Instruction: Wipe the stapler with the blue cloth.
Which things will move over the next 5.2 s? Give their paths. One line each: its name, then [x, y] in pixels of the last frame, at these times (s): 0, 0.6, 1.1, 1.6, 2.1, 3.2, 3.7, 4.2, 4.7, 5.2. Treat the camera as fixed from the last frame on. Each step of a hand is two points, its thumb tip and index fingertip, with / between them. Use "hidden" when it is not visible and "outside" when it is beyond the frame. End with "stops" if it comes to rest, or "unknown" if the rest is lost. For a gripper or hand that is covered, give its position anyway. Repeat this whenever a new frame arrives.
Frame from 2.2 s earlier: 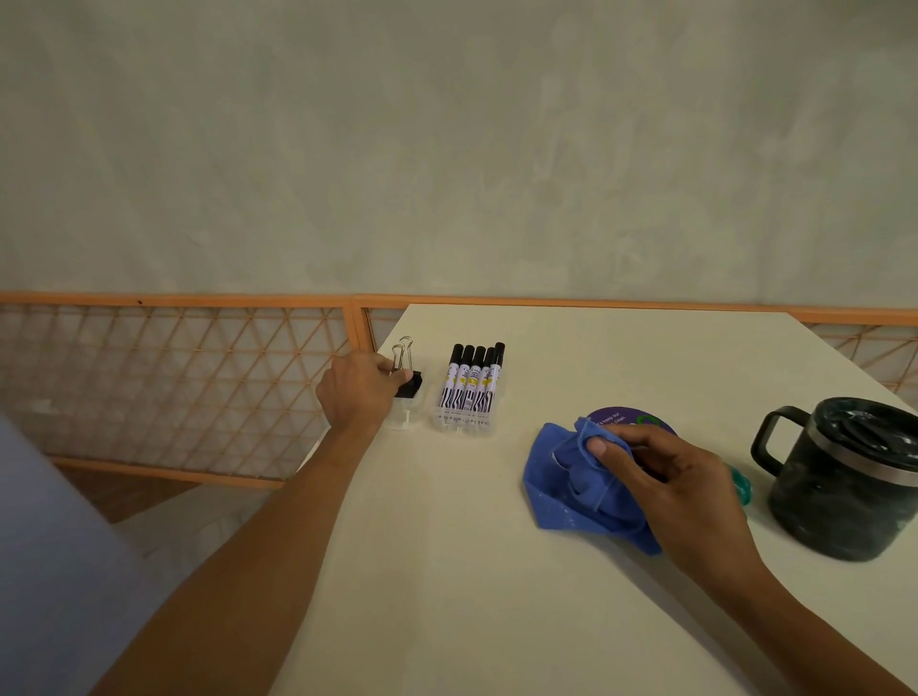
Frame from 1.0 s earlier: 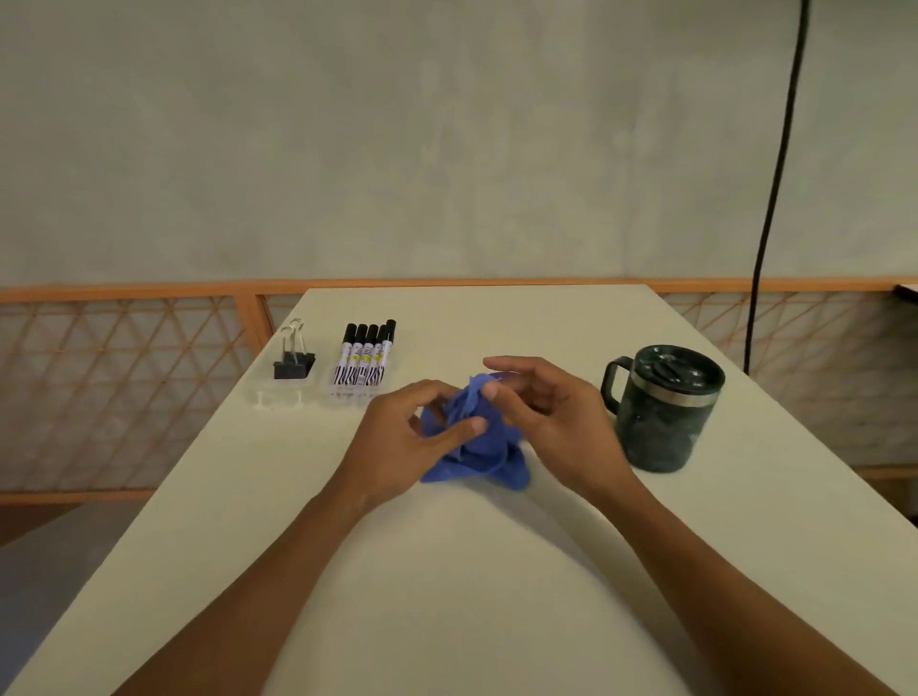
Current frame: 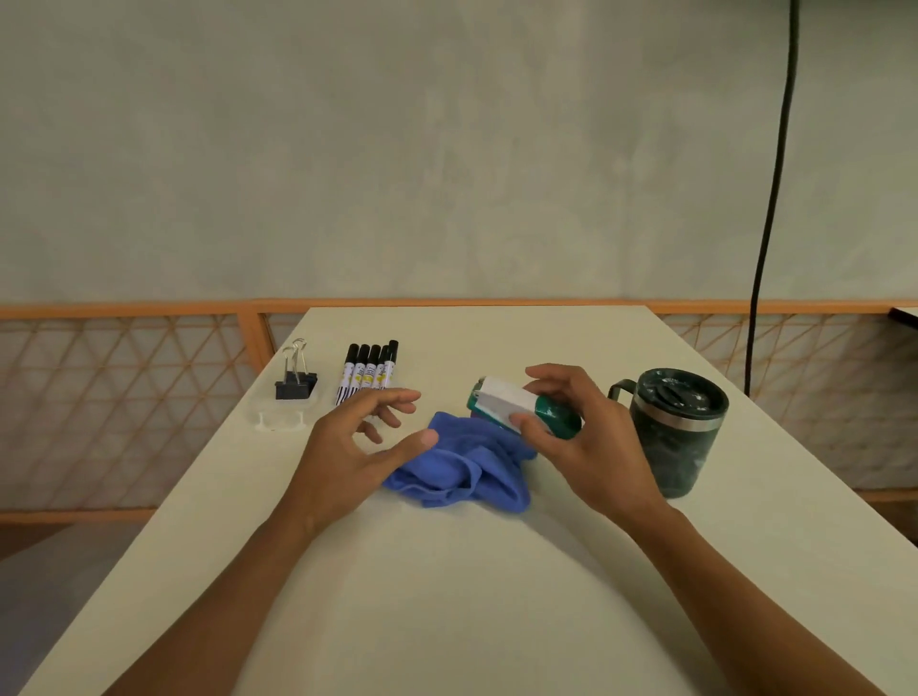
blue cloth: [466, 465] [466, 465] [432, 463] [490, 441] [495, 442] [506, 443] [486, 451] [468, 416] [487, 449] [486, 452]
green and white stapler: [522, 408] [440, 418] [393, 379] [399, 381] [408, 377] [454, 394] [449, 402] [429, 409] [447, 399] [448, 401]
left hand: [427, 436]/[418, 397] [422, 430]/[417, 395] [376, 400]/[359, 365] [381, 398]/[365, 366] [388, 396]/[370, 365] [442, 425]/[429, 390] [441, 430]/[427, 404] [425, 422]/[411, 404] [427, 423]/[420, 401] [426, 420]/[420, 396]
right hand: [522, 418]/[534, 372] [469, 463]/[494, 378] [475, 467]/[463, 454] [548, 400]/[531, 401] [522, 408]/[528, 394] [541, 374]/[551, 367] [517, 402]/[510, 385] [483, 433]/[471, 376] [473, 445]/[485, 386] [478, 455]/[489, 377]

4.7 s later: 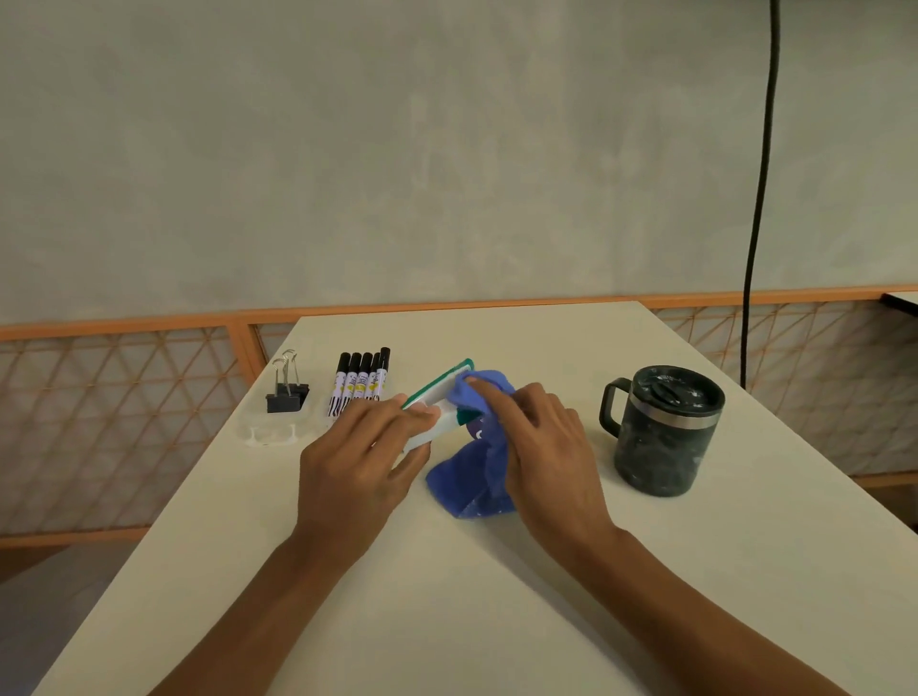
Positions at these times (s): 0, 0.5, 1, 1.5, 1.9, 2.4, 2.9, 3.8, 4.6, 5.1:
blue cloth: [478, 459] [475, 462] [479, 467] [466, 444] [471, 460] [462, 462] [472, 465] [489, 466] [459, 467] [474, 469]
green and white stapler: [438, 408] [438, 409] [446, 419] [427, 415] [430, 406] [429, 399] [429, 399] [455, 436] [426, 407] [402, 394]
left hand: [418, 432]/[411, 410] [417, 430]/[410, 405] [443, 435]/[431, 407] [416, 420]/[411, 397] [412, 417]/[404, 396] [416, 416]/[402, 391] [412, 415]/[403, 389] [438, 450]/[450, 449] [411, 421]/[415, 413] [390, 416]/[402, 409]
right hand: [467, 453]/[476, 392] [473, 462]/[480, 383] [498, 410]/[482, 387] [482, 456]/[464, 397] [497, 451]/[486, 390] [478, 452]/[459, 407] [501, 454]/[481, 393] [518, 403]/[492, 379] [482, 458]/[453, 404] [505, 432]/[474, 416]

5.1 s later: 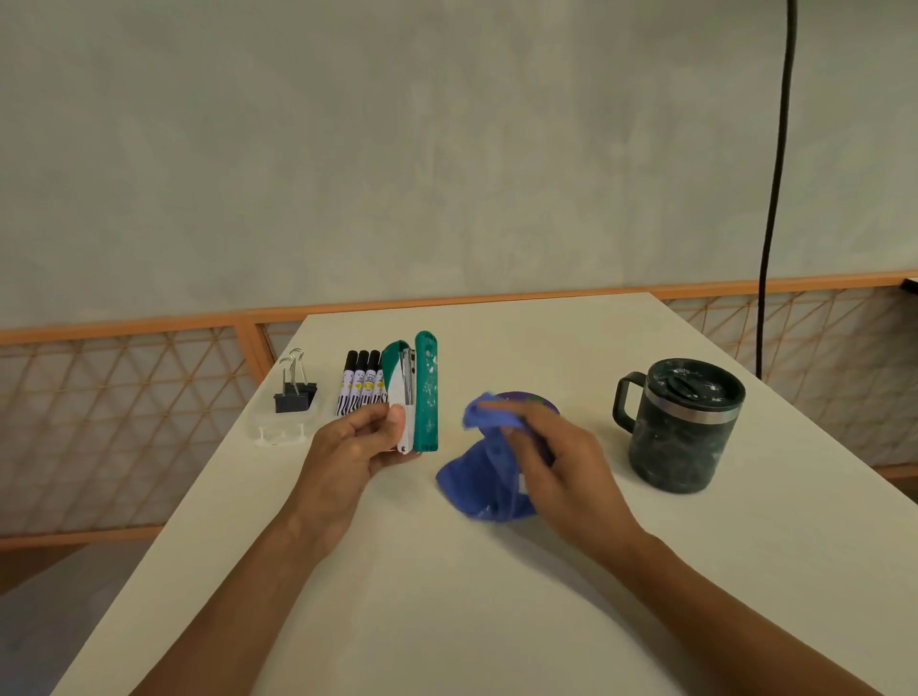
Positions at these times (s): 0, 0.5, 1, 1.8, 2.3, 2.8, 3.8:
blue cloth: [486, 468] [497, 455] [478, 452] [472, 457] [471, 457] [464, 441] [464, 441]
green and white stapler: [412, 392] [453, 421] [445, 414] [443, 408] [444, 405] [434, 397] [420, 386]
left hand: [399, 415]/[412, 407] [425, 428]/[452, 433] [419, 421]/[440, 422] [419, 419]/[437, 410] [424, 422]/[437, 411] [421, 416]/[433, 409] [408, 409]/[428, 399]
right hand: [517, 429]/[485, 413] [523, 406]/[510, 370] [494, 427]/[484, 397] [484, 438]/[484, 461] [478, 426]/[477, 447] [459, 451]/[460, 469] [459, 456]/[469, 485]

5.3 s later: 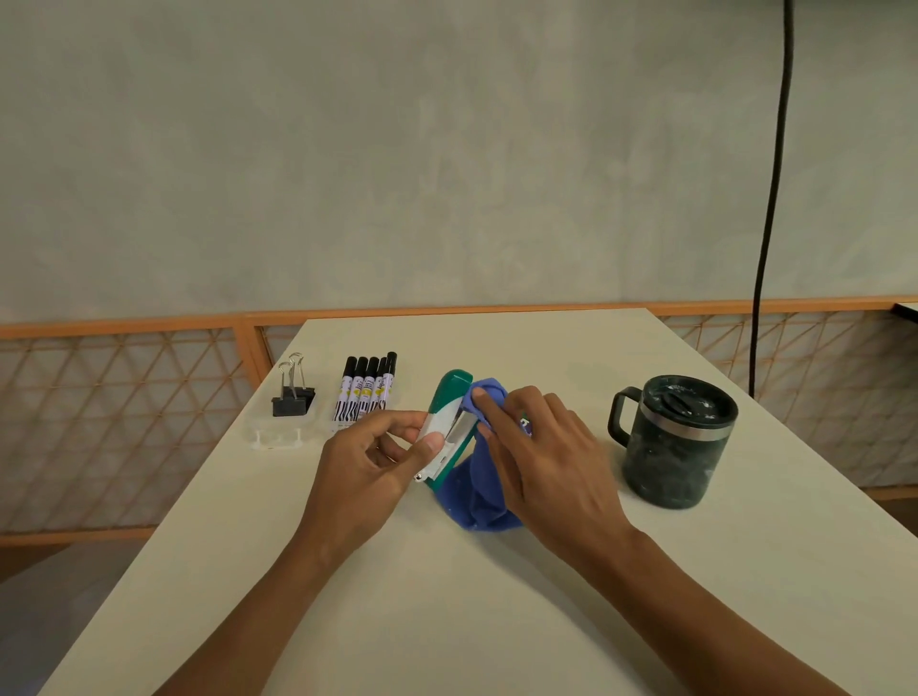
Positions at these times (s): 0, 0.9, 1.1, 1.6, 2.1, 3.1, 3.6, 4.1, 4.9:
blue cloth: [475, 474] [460, 463] [469, 478] [502, 468] [490, 484] [494, 486] [500, 472] [480, 470] [488, 467]
green and white stapler: [446, 428] [443, 427] [451, 426] [455, 439] [452, 441] [458, 445] [469, 425] [457, 409] [445, 391]
left hand: [430, 436]/[427, 417] [425, 436]/[423, 421] [429, 437]/[427, 417] [444, 454]/[439, 417] [441, 456]/[429, 403] [416, 433]/[428, 455] [443, 452]/[447, 448] [435, 439]/[434, 429] [433, 418]/[441, 419]
right hand: [496, 434]/[490, 391] [469, 473]/[459, 436] [482, 446]/[469, 419] [541, 402]/[524, 384] [512, 459]/[504, 417] [524, 457]/[517, 424] [524, 433]/[514, 388] [499, 436]/[485, 389] [520, 407]/[511, 389]

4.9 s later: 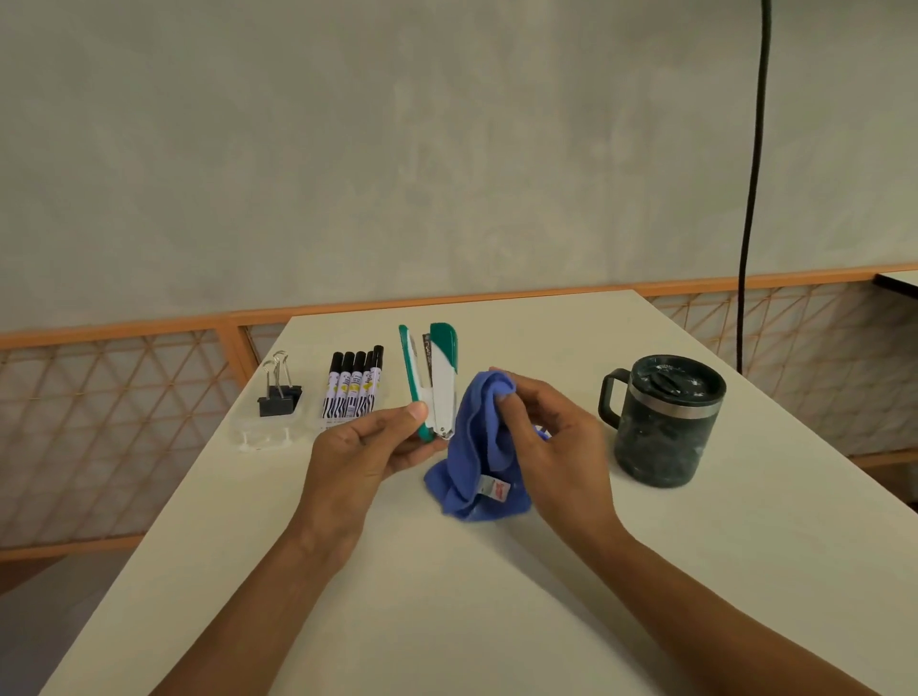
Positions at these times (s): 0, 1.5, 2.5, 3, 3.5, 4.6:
blue cloth: [479, 456] [486, 464] [490, 479] stops
green and white stapler: [432, 382] [452, 389] [480, 410] [469, 402] [466, 389] [456, 417]
left hand: [420, 410]/[429, 410] [418, 415]/[430, 420] [448, 418]/[437, 385] [457, 422]/[448, 388] [449, 417]/[428, 369] [430, 406]/[432, 404]
right hand: [509, 395]/[499, 377] [512, 411]/[519, 404] [528, 421]/[541, 422] [535, 412]/[539, 399] [509, 402]/[510, 387] [492, 439]/[492, 405]

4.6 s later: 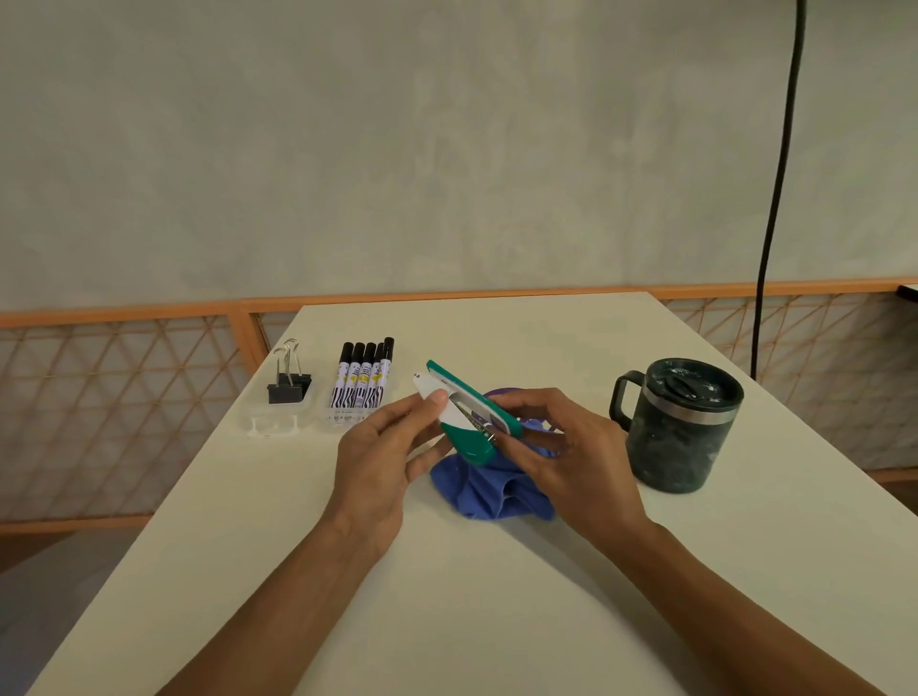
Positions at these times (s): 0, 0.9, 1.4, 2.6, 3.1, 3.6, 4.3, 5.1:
blue cloth: [485, 481] [496, 469] [498, 450] [470, 480] [466, 472] [468, 486] [472, 486] [479, 474]
green and white stapler: [466, 412] [402, 396] [423, 405] [437, 417] [413, 410] [428, 425] [431, 417] [416, 407]
left hand: [440, 399]/[442, 397] [389, 375]/[360, 371] [409, 382]/[383, 377] [432, 392]/[410, 382] [412, 382]/[387, 376] [430, 393]/[409, 382] [429, 390]/[409, 377] [403, 376]/[381, 370]
right hand: [501, 435]/[503, 401] [529, 441]/[518, 427] [503, 417]/[524, 390] [476, 444]/[459, 391] [479, 495]/[452, 426] [459, 453]/[457, 431] [470, 440]/[457, 422] [483, 421]/[479, 410]

